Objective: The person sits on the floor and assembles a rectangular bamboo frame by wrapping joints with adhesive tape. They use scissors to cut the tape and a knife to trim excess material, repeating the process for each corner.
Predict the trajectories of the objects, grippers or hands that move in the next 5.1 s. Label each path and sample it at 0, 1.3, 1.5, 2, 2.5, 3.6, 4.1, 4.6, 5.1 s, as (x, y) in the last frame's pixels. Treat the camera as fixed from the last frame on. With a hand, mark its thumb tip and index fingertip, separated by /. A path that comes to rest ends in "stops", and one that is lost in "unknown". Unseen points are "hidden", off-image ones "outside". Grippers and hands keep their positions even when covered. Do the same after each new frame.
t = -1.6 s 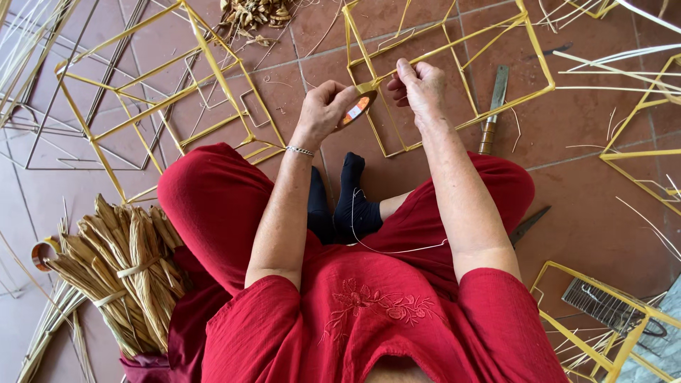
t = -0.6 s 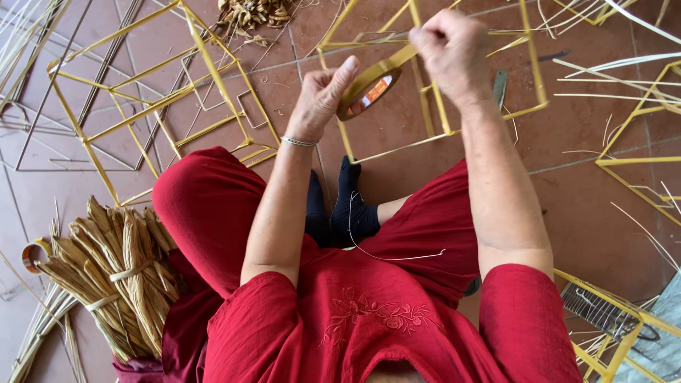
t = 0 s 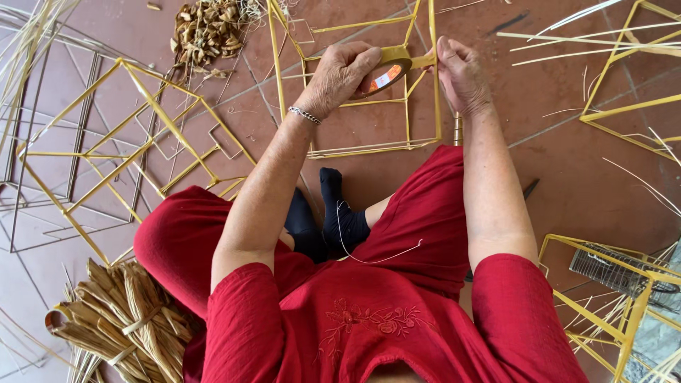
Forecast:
yellow rectangular box frame: (356, 69) (358, 67) (356, 69) (353, 70) (364, 57) (397, 56) (402, 60) (395, 71) (381, 55)
roll of yellow tape with orange label: (381, 74) (225, 83) (225, 81) (236, 88) (247, 95) (276, 123) (290, 115) (304, 107) (316, 99)
large black scissors: (528, 191) (528, 191) (528, 191) (528, 191) (528, 191) (528, 191) (528, 191) (528, 191) (501, 223)
left hand: (376, 50)/(381, 67) (296, 72)/(260, 64) (292, 70)/(264, 58) (300, 77)/(286, 70) (305, 76)/(299, 71) (334, 92)/(328, 94) (343, 91)/(337, 88) (335, 74)/(320, 76) (313, 74)/(297, 51)
right hand: (442, 43)/(433, 53) (432, 46)/(434, 50) (427, 43)/(433, 41) (420, 59)/(432, 57) (438, 18)/(434, 20) (436, 29)/(433, 34) (396, 34)/(393, 42) (515, 139)/(514, 134) (474, 229)/(499, 229)

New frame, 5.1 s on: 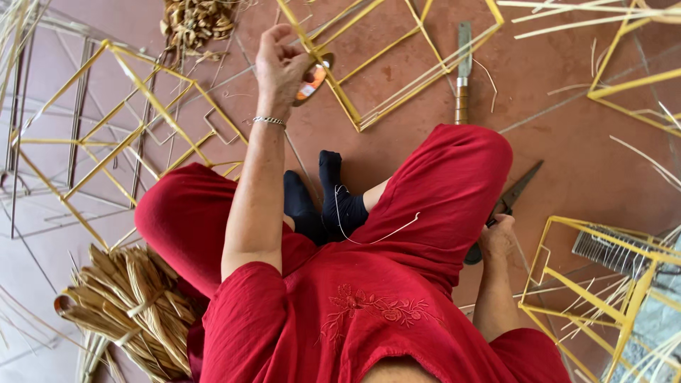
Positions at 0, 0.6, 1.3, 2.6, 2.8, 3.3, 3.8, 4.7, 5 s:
roll of yellow tape with orange label: (312, 81) (320, 68) (321, 79) (317, 94) (314, 122) (364, 152) (364, 130) (403, 131) (411, 112)
large black scissors: (503, 206) (556, 155) (331, 101) (312, 95) (316, 101) (533, 188) (512, 207) stops
left hand: (307, 54)/(290, 30) (320, 48)/(313, 51) (320, 40)/(317, 41) (317, 60)/(316, 62) (325, 89)/(321, 88) (366, 149)/(363, 146) (366, 118)/(363, 115) (400, 158)/(397, 131) (405, 135)/(407, 112)
right hand: (476, 212)/(501, 212) (564, 163)/(566, 152) (393, 75)/(397, 111) (357, 76)/(365, 97) (427, 96)/(406, 90) (523, 188)/(546, 182) (507, 199)/(510, 203) (435, 110)/(442, 113) (458, 64)/(464, 70)

